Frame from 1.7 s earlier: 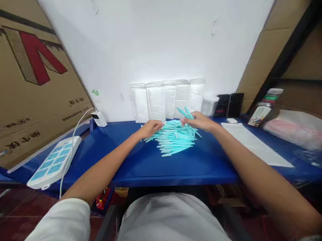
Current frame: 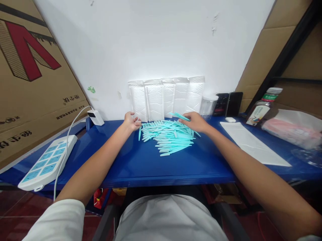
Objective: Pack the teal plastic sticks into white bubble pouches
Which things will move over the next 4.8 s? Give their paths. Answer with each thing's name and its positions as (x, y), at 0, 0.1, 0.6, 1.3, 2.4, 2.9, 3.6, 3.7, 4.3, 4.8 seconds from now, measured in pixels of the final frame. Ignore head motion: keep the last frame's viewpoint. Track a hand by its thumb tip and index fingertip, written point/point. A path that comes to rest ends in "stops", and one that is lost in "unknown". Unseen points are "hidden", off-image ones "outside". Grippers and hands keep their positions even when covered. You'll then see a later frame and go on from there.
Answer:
left hand: (136, 114)/(135, 116) (136, 114)/(133, 114) (146, 119)/(143, 109) (141, 111)/(143, 115) (149, 116)/(150, 118) (151, 116)/(152, 119) (164, 120)/(160, 124) (163, 120)/(162, 123) (161, 118)/(161, 119) (162, 118)/(162, 120)

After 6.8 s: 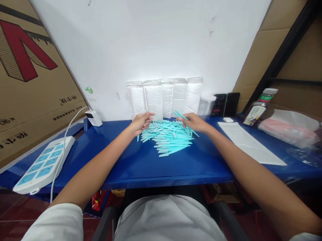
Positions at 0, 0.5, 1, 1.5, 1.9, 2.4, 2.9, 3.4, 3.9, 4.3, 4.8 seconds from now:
left hand: (151, 111)/(154, 114) (163, 124)/(161, 126) (161, 122)/(162, 121) (162, 122)/(164, 122) (163, 122)/(164, 122) (156, 126)/(160, 119) (160, 117)/(160, 120) (160, 132)/(167, 121) (157, 132)/(155, 130) (150, 145)/(153, 144) (154, 145)/(150, 143)
right hand: (178, 118)/(181, 125) (175, 121)/(180, 123) (176, 120)/(183, 126) (174, 121)/(181, 127) (179, 110)/(178, 119) (184, 117)/(186, 121) (180, 113)/(177, 113) (177, 115)/(180, 123) (178, 116)/(176, 117) stops

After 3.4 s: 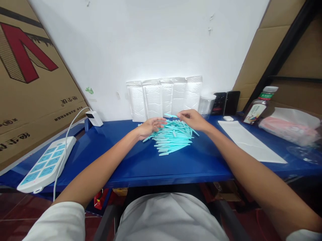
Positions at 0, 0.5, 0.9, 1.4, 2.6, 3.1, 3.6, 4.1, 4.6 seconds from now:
teal plastic stick: (175, 116) (177, 114) (177, 117) (177, 116) (174, 119) (169, 123) hidden hidden hidden
small clear cap: hidden (150, 143) (150, 143) (152, 138) (160, 125) (161, 124) hidden hidden hidden
left hand: (159, 132)/(166, 121) (156, 131)/(155, 129) (150, 145)/(153, 143) (154, 144)/(150, 143) (163, 126)/(161, 129) (164, 126)/(160, 131) (146, 115)/(147, 111) (137, 117)/(130, 111) (132, 113)/(127, 111)
right hand: (176, 115)/(179, 122) (178, 116)/(176, 117) (178, 117)/(176, 118) (177, 117)/(175, 119) (174, 119)/(172, 118) (169, 123)/(168, 122) (173, 120)/(170, 121) (174, 123)/(171, 122) (174, 125)/(172, 123)

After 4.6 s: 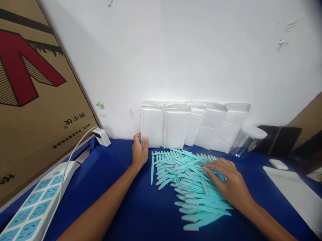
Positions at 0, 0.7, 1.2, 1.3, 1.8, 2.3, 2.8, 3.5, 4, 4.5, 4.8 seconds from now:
white bubble pouch: (152, 127) (148, 125) (135, 131) (144, 127) (176, 148) (179, 150) (174, 145) (163, 146) (165, 151) (162, 144) (157, 140)
teal plastic stick: hidden hidden hidden hidden hidden hidden hidden hidden hidden (198, 163) (201, 149)
left hand: (148, 138)/(142, 133) (149, 138)/(137, 129) (134, 138)/(131, 133) (149, 144)/(134, 130) (172, 164)/(156, 134) (173, 164)/(165, 139) (172, 156)/(161, 132) (162, 150)/(156, 133) (161, 151)/(157, 133) (157, 150)/(158, 132) (153, 147)/(154, 131)
right hand: (206, 171)/(205, 169) (213, 165)/(211, 164) (218, 163)/(216, 162) (218, 163)/(216, 162) (214, 167)/(212, 167) (230, 179)/(227, 175) (191, 161)/(193, 162) (211, 156)/(213, 161) (195, 175)/(192, 163) (198, 167)/(195, 167) (212, 153)/(207, 150)

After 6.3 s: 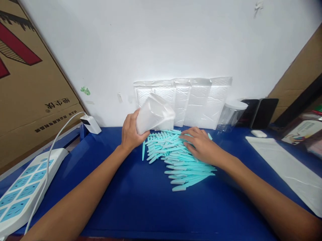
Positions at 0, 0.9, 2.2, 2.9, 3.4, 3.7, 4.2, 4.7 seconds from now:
white bubble pouch: (152, 114) (149, 122) (125, 112) (159, 125) stops
few teal sticks: hidden hidden hidden hidden hidden hidden (198, 141) (196, 126)
left hand: (148, 129)/(140, 110) (145, 132)/(143, 115) (135, 119)/(124, 116) (151, 136)/(150, 119) stops
right hand: (185, 143)/(178, 140) (196, 123)/(194, 130) (188, 136)/(185, 136) (198, 141)/(197, 140) (193, 147)/(199, 148) (193, 136)/(200, 137) (194, 144)/(197, 147) (199, 126)/(200, 128)

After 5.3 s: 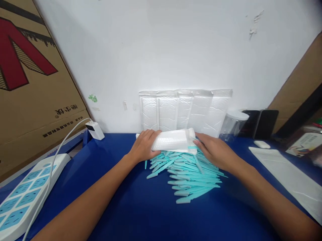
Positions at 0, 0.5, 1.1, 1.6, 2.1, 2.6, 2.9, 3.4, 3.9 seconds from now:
white bubble pouch: (169, 141) (173, 145) (157, 117) (143, 120) (162, 132) (157, 125) (156, 123) (155, 125) (161, 134)
few teal sticks: (192, 143) (184, 128) (175, 112) hidden hidden hidden hidden hidden hidden
pair of teal sticks: hidden hidden hidden hidden hidden (189, 144) (190, 137) (197, 124) (193, 135)
left hand: (158, 150)/(161, 133) (166, 155)/(168, 136) (152, 135)/(144, 123) (147, 131)/(135, 122) (153, 143)/(152, 127) (150, 137)/(146, 124) (148, 136)/(144, 124) (148, 137)/(145, 123) (154, 144)/(154, 128)
right hand: (195, 141)/(190, 136) (198, 143)/(194, 122) (211, 143)/(217, 120) (200, 137)/(195, 136) (195, 149)/(193, 142) (195, 146)/(195, 147) (199, 139)/(199, 141) (208, 128)/(209, 130) (199, 137)/(199, 139)

